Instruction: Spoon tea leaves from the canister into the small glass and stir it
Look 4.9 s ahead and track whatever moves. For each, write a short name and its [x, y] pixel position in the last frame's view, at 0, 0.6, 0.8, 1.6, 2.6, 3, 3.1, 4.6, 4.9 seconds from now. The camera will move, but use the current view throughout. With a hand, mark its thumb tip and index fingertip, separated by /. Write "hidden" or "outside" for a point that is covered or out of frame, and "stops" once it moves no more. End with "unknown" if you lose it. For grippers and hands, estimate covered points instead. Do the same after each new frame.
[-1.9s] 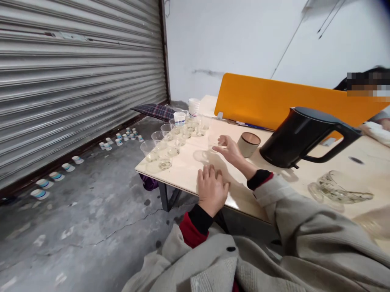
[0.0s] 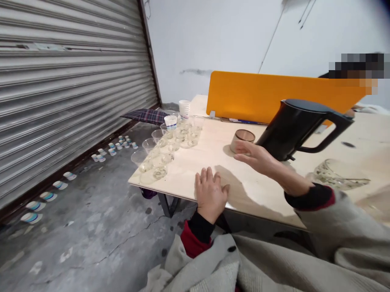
clear plastic cup: hidden hidden hidden hidden outside outside outside [242, 163] [242, 163]
right hand: [233, 156]/[232, 143] [218, 162]/[213, 151] [197, 156]/[193, 146] [224, 164]/[218, 153] outside outside outside [256, 148]/[255, 137] [236, 138]/[244, 125]

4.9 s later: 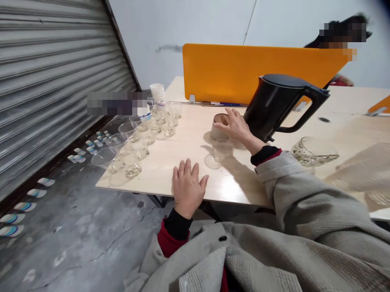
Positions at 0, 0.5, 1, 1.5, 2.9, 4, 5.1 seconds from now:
beige ceramic tea canister: [221, 128] [237, 117] [226, 176] [221, 174] [224, 175] stops
round wooden lid: [222, 119] [244, 105] [230, 170] [229, 169] [263, 174] stops
long gold spoon: [311, 156] [311, 156] [311, 156] [311, 156] [324, 154] [254, 173] [261, 143]
left hand: [205, 176]/[198, 164] [205, 175]/[197, 164] [226, 192]/[215, 162] [231, 187]/[216, 157] [233, 188]/[216, 159] [234, 190]/[217, 159] [236, 190]/[217, 159]
right hand: [215, 125]/[224, 109] [232, 115]/[246, 93] [220, 183]/[222, 153] [219, 172]/[220, 151] [340, 153]/[331, 151] [261, 167]/[255, 172] [284, 138]/[279, 142]

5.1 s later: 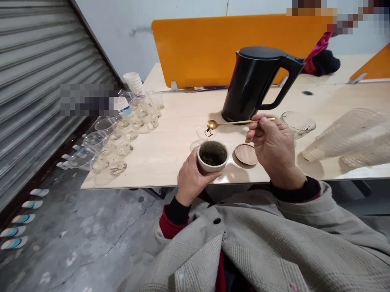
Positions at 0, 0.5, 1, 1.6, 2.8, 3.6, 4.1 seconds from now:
beige ceramic tea canister: [212, 159] [212, 159] [212, 159] [211, 158] [213, 162] [211, 166] [179, 108]
round wooden lid: [246, 154] [246, 154] [246, 154] [246, 154] [247, 147] [213, 160] [175, 98]
long gold spoon: [238, 122] [231, 123] [237, 129] [296, 121] [293, 129] stops
left hand: [221, 173]/[200, 145] [221, 172]/[201, 145] [221, 173]/[200, 145] [217, 171]/[198, 146] [222, 176]/[202, 147] [220, 179]/[199, 149] [188, 116]/[171, 101]
right hand: [259, 114]/[255, 119] [245, 115]/[242, 120] [255, 123]/[251, 127] [320, 120]/[316, 123] [239, 154]/[241, 135] [218, 185]/[211, 137] [239, 161]/[231, 151]

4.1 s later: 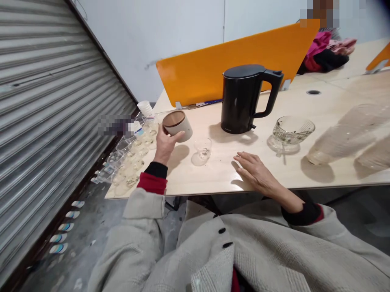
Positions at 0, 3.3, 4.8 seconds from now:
beige ceramic tea canister: [177, 127] [190, 133] [190, 133]
round wooden lid: [174, 119] [187, 127] [187, 127]
black electric kettle: [241, 100] [261, 152] [253, 147]
left hand: [185, 133]/[172, 122] [249, 182]/[238, 161] [236, 171]/[235, 159]

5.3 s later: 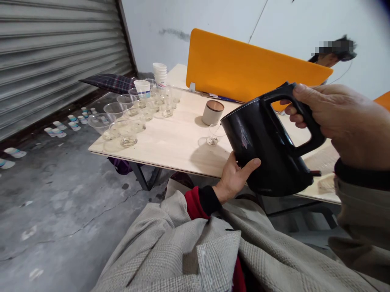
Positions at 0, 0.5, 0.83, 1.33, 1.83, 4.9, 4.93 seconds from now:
black electric kettle: [267, 146] [269, 148] [271, 148] [269, 147] [270, 148] [276, 102] [276, 102]
left hand: [261, 158]/[250, 150] [264, 160]/[251, 151] [267, 163]/[251, 151] [266, 161]/[251, 151] [265, 161]/[251, 151] [214, 143]/[211, 132] [214, 143]/[211, 132]

